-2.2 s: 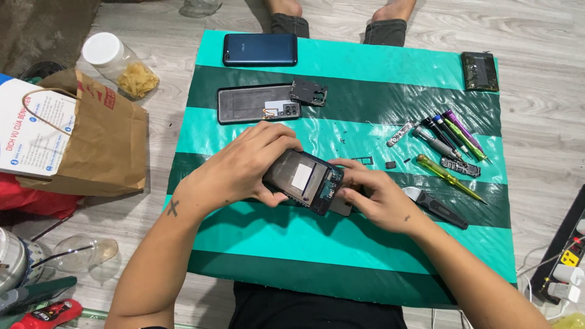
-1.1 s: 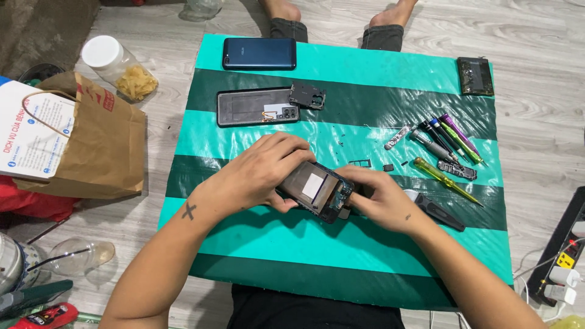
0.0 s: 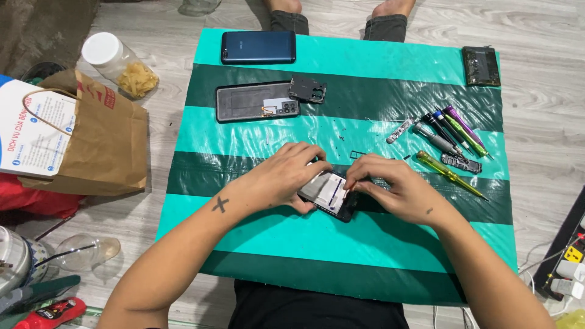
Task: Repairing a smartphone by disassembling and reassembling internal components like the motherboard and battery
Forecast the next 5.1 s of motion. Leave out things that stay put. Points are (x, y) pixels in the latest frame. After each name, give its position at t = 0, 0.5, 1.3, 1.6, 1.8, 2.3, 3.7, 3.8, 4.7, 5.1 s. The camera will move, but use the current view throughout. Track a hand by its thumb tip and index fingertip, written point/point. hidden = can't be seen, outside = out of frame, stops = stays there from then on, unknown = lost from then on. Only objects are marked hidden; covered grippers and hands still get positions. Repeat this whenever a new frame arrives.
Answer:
black smartphone chassis: (322, 190) (321, 191) (313, 191) (315, 192) (314, 192) (314, 192) (318, 196) (318, 195) (326, 179) (332, 171)
left hand: (308, 208)/(321, 169) (312, 209)/(326, 165) (293, 209)/(297, 166) (297, 212)/(298, 166) (298, 211)/(299, 166) (297, 211)/(299, 164) (299, 215)/(298, 164) (298, 215)/(297, 165) (313, 183)/(316, 164) (321, 175)/(326, 150)
right hand: (354, 181)/(347, 189) (344, 189)/(337, 176) (317, 193)/(312, 186) (317, 193)/(313, 187) (318, 194)/(313, 188) (317, 197)/(311, 188) (327, 220)/(328, 188) (327, 220)/(328, 191) (333, 198)/(329, 171) (336, 190)/(336, 163)

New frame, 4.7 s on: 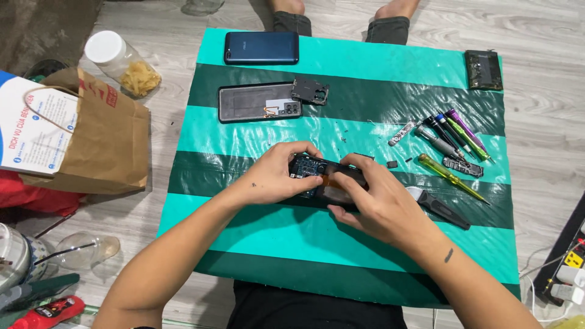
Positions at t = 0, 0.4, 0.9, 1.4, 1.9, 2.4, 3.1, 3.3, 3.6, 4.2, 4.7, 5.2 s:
black smartphone chassis: (329, 181) (336, 174) (338, 170) (344, 165) (322, 176) (314, 175) (313, 170) (315, 170) (313, 165) (330, 163) (337, 162) (327, 167)
display panel with orange flex cable: hidden hidden hidden hidden hidden hidden hidden hidden hidden (318, 152) (308, 151) (286, 151)
left hand: (316, 185)/(320, 166) (325, 177)/(330, 152) (315, 165)/(323, 147) (339, 190)/(333, 132) (294, 152)/(328, 136) (285, 144)/(330, 130) (276, 144)/(320, 123) (278, 145)/(324, 122) (277, 147)/(312, 115) (325, 176)/(321, 120) (314, 183)/(314, 123) (303, 194)/(312, 121)
right hand: (336, 200)/(333, 173) (339, 192)/(340, 165) (344, 187)/(344, 162) (340, 203)/(349, 162) (333, 239)/(340, 173) (324, 240)/(331, 197) (327, 231)/(335, 210) (331, 233)/(339, 210) (330, 227)/(337, 202) (334, 208)/(335, 178) (336, 203)/(345, 166) (330, 208)/(350, 171)

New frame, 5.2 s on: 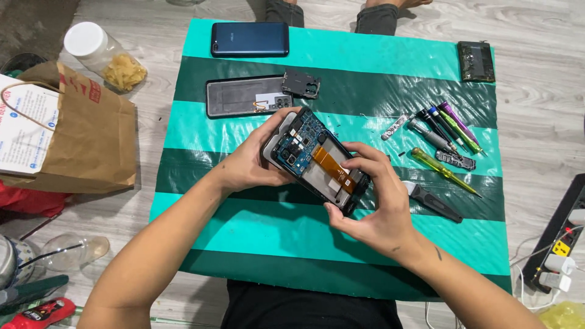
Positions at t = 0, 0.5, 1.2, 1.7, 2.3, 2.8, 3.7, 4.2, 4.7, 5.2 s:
black smartphone chassis: (320, 160) (314, 164) (324, 157) (325, 160) (328, 159) (325, 159) (316, 182) (317, 190) (321, 189) (329, 192)
display panel with orange flex cable: (277, 143) (273, 143) (309, 153) (311, 156) (317, 159) (301, 157) (319, 192) (330, 212) (330, 206) hidden
left hand: (296, 188)/(304, 113) (310, 205)/(310, 195) (326, 194)/(308, 116) (326, 190)/(308, 115) (325, 185)/(308, 115) (327, 202)/(318, 118) (323, 222)/(323, 151) (342, 232)/(335, 170) (340, 220)/(340, 167) (321, 178)/(337, 148)
right hand: (324, 201)/(343, 164) (319, 200)/(337, 166) (330, 197)/(342, 153) (331, 198)/(338, 157) (335, 194)/(333, 161) (330, 211)/(337, 157) (326, 193)/(329, 169) (328, 200)/(338, 195) (330, 191)/(335, 184) (330, 190)/(336, 185)

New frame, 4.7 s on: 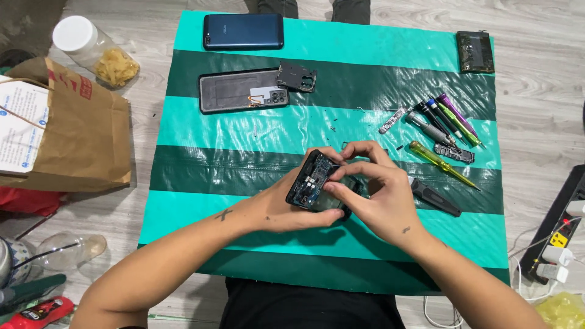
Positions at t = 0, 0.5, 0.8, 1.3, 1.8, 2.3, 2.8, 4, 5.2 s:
black smartphone chassis: (318, 185) (326, 187) (325, 185) (314, 179) (300, 157) (309, 146) (319, 137) (389, 131) (384, 137)
display panel with orange flex cable: (327, 202) hidden hidden hidden hidden hidden (300, 171) (287, 188) (285, 185)
left hand: (338, 216)/(337, 161) (317, 174)/(333, 142) (325, 169)/(344, 148) (318, 159)/(334, 139) (280, 142)/(289, 114) (295, 164)/(302, 130) (279, 145)/(299, 144) (275, 177)/(272, 147) (308, 223)/(297, 217)
right hand: (327, 186)/(333, 179) (327, 185)/(333, 180) (324, 183)/(332, 177) (335, 178)/(341, 178) (321, 200)/(334, 145) (328, 196)/(343, 139) (348, 196)/(366, 121) (409, 176)/(409, 120) (400, 165)/(396, 116)

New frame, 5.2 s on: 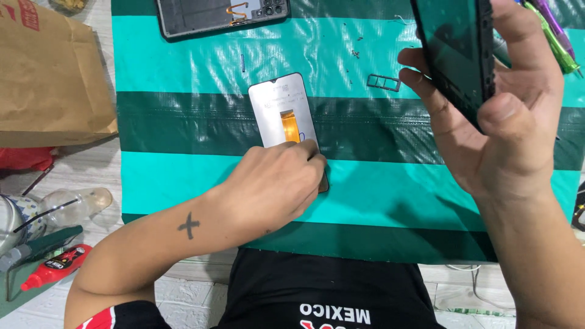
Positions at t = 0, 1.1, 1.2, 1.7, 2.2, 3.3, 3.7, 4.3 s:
black smartphone chassis: (455, 50) (376, 31) (368, 27) (367, 31) (376, 29) (294, 113) (298, 114) (307, 115)
display panel with orange flex cable: (288, 131) (286, 132) (286, 132) (288, 139) (285, 136) (283, 149) (284, 157) (279, 159)
left hand: (320, 181)/(306, 172) (302, 183)/(308, 189) (302, 184)/(312, 188) (273, 124)/(270, 100) (290, 156)/(281, 109) (269, 84)/(263, 49) (269, 83)/(285, 49) (281, 77)/(314, 52)
right hand: (487, 107)/(484, 3) (426, 120)/(427, 32) (424, 122)/(422, 34) (454, 119)/(389, 30) (433, 127)/(355, 53) (355, 155)/(327, 96) (360, 39)/outside (359, 48)/(360, 12)

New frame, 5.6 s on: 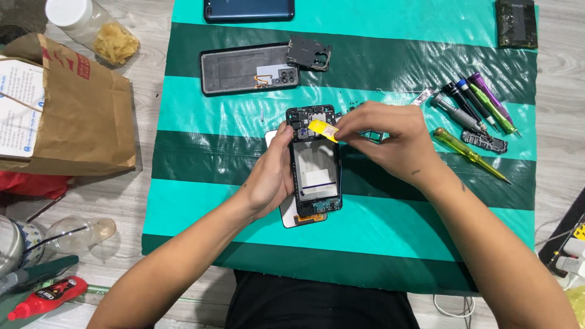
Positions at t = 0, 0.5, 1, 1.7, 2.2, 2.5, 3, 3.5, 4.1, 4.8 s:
blue phone motherboard: (358, 128) (358, 128) (358, 128) (358, 128) (358, 128) (358, 128) (358, 128) (358, 128) (359, 123) (374, 125)
small yellow and black film strip: (324, 131) (313, 130) (307, 135) (355, 128) (355, 130) (331, 134) (307, 134) (301, 135) (310, 133) (319, 137)
left hand: (289, 131)/(315, 118) (296, 121)/(291, 112) (308, 152)/(316, 119) (311, 146)/(318, 126) (314, 144)/(310, 113) (306, 153)/(299, 116) (309, 142)/(307, 112) (303, 139)/(308, 113) (304, 139)/(315, 126) (309, 154)/(323, 126)
right hand: (340, 135)/(338, 138) (331, 136)/(326, 131) (327, 138)/(319, 134) (361, 123)/(359, 119) (367, 138)/(369, 125) (341, 141)/(343, 128) (322, 135)/(320, 126) (322, 143)/(310, 135) (372, 136)/(367, 105) (391, 143)/(391, 113)

